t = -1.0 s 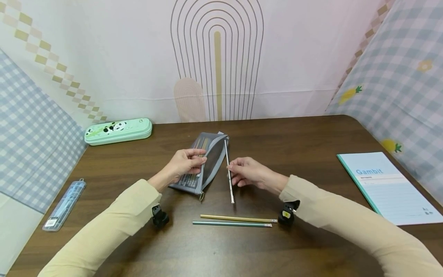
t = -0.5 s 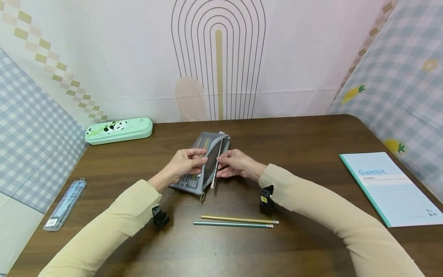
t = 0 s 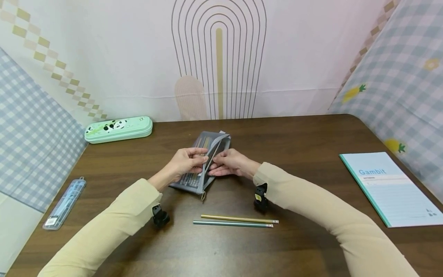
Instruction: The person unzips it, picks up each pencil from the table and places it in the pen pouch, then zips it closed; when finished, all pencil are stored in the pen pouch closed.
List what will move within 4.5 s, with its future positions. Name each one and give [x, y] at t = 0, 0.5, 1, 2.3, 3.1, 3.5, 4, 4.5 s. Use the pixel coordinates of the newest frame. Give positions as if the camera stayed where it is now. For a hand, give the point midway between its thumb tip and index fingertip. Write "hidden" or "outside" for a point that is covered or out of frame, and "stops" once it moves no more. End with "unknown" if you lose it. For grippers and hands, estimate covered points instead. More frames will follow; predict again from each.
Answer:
yellow pencil: [239, 219] [239, 219] [240, 219] [238, 209] [232, 170] [218, 165] [209, 163] hidden
right hand: [214, 160] [228, 186] [240, 215] [243, 209] [231, 165] [219, 159] [220, 159] [232, 183]

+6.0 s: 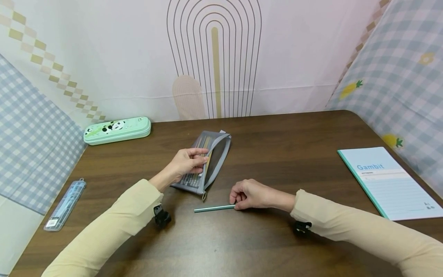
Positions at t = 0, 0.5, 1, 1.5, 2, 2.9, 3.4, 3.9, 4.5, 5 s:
gray mesh pen pouch: [205, 162] [205, 161] [205, 161] [205, 161] [207, 161] [215, 163] [217, 161] [228, 152] [233, 150] [234, 148]
green pencil: [231, 207] [230, 200] [231, 174] [216, 163] [212, 164] [215, 164] hidden hidden hidden hidden
left hand: [210, 155] [210, 156] [210, 155] [211, 154] [211, 154] [212, 154] [214, 162] [195, 166] [203, 157] [206, 154]
right hand: [236, 206] [235, 200] [231, 172] [218, 161] [217, 162] [241, 140] [246, 143] [263, 143] [267, 144] [242, 155]

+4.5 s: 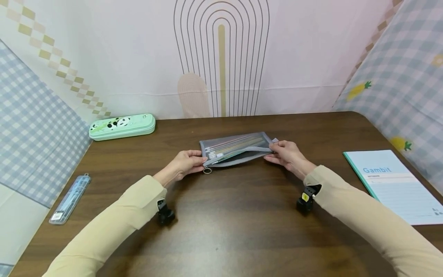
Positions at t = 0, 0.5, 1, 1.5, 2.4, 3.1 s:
right hand: [271, 144] [246, 155] [217, 171] [225, 165] [276, 149] [276, 161]

